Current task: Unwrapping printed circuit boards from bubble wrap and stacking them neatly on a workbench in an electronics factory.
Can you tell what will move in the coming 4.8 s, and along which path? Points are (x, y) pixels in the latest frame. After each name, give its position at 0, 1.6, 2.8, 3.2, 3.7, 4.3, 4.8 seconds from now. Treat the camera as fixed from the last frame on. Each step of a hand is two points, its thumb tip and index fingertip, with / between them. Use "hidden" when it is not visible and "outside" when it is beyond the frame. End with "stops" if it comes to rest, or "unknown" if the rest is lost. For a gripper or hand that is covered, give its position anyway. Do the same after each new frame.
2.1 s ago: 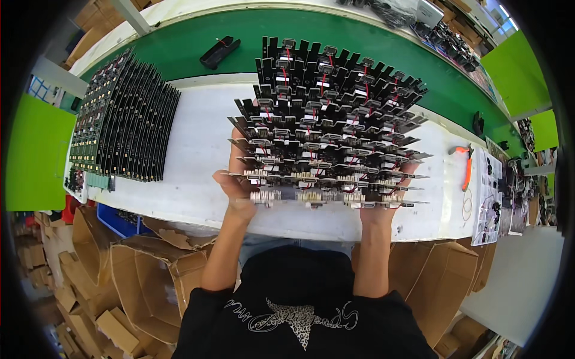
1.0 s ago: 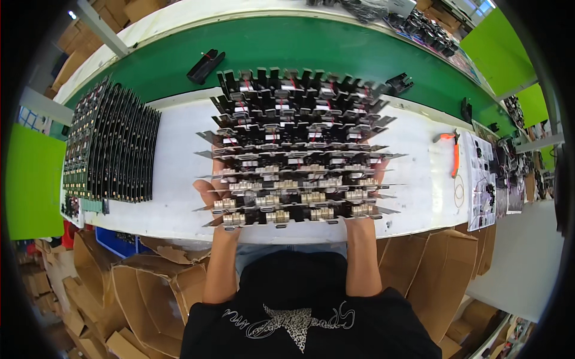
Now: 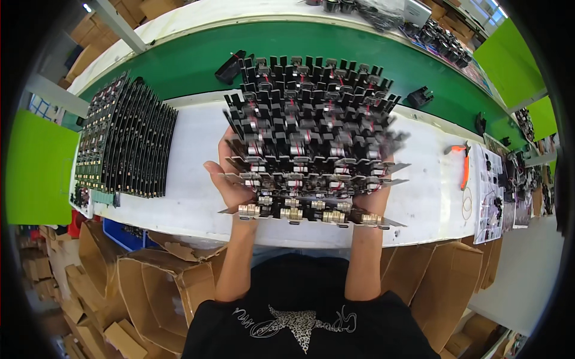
stack of black circuit boards with red wires: (311, 142) (313, 164) (307, 174) (304, 177) (307, 173) (309, 172) (306, 190)
left hand: (197, 162)/(233, 129) (231, 149)/(247, 136) (215, 149)/(236, 137) (216, 155)/(234, 142) (214, 153)/(229, 155) (214, 157)/(223, 145) (211, 168)/(216, 152)
right hand: (395, 146)/(365, 130) (397, 152)/(363, 132) (391, 139)/(368, 118) (393, 162)/(359, 133) (426, 171)/(377, 120) (392, 229)/(377, 126) (390, 162)/(396, 141)

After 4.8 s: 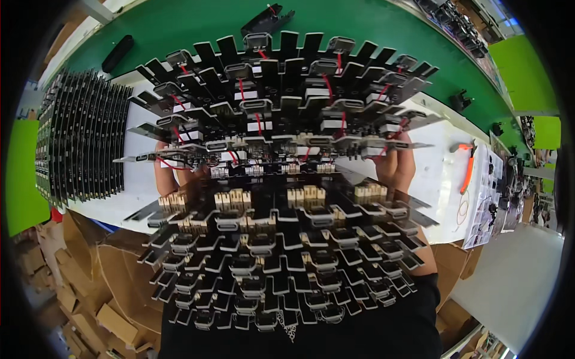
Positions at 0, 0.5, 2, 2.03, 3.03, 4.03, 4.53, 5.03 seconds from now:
stack of black circuit boards with red wires: (283, 180) (280, 182) (287, 123) (287, 123) (461, 183) (454, 181) stops
single black circuit board panel: hidden hidden (286, 181) (289, 179) (472, 185) (467, 182) stops
left hand: (171, 153)/(178, 132) (166, 170)/(174, 146) (226, 191)/(215, 129) (226, 185)/(214, 125) (473, 175)/(441, 147) (455, 233)/(432, 173) (448, 192)/(422, 150) (450, 191)/(421, 148)
right hand: (388, 153)/(397, 124) (406, 143)/(409, 133) (342, 200)/(374, 93) (346, 196)/(376, 92) (492, 177)/(476, 169) (494, 186)/(478, 173) (489, 175)/(474, 164) (493, 175)/(475, 161)

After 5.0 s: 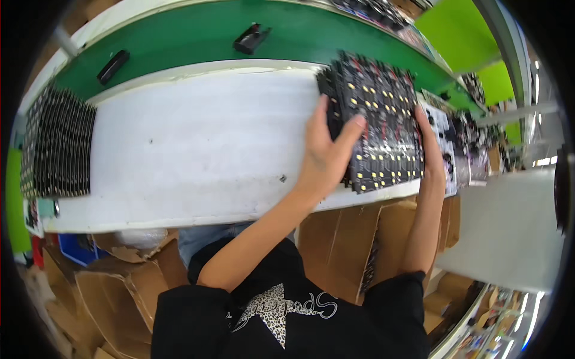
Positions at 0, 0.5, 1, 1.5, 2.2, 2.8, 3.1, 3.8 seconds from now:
stack of black circuit boards with red wires: (373, 121) (348, 129) (360, 132) (354, 119) (298, 112) stops
single black circuit board panel: (383, 121) (351, 128) (363, 130) (366, 116) (358, 111) (362, 112) (370, 96) (169, 159)
left hand: (358, 120)/(330, 103) (309, 110)/(313, 107) (329, 158)/(288, 110) (359, 160)/(316, 116) (369, 190)/(350, 122) (364, 192)/(353, 132) (359, 200)/(331, 123) (132, 157)/(145, 150)
right hand: (416, 107)/(396, 105) (387, 107)/(364, 109) (417, 125)/(399, 111) (428, 140)/(399, 125) (410, 140)/(408, 128) (422, 139)/(423, 130) (444, 130)/(442, 120) (226, 151)/(230, 122)

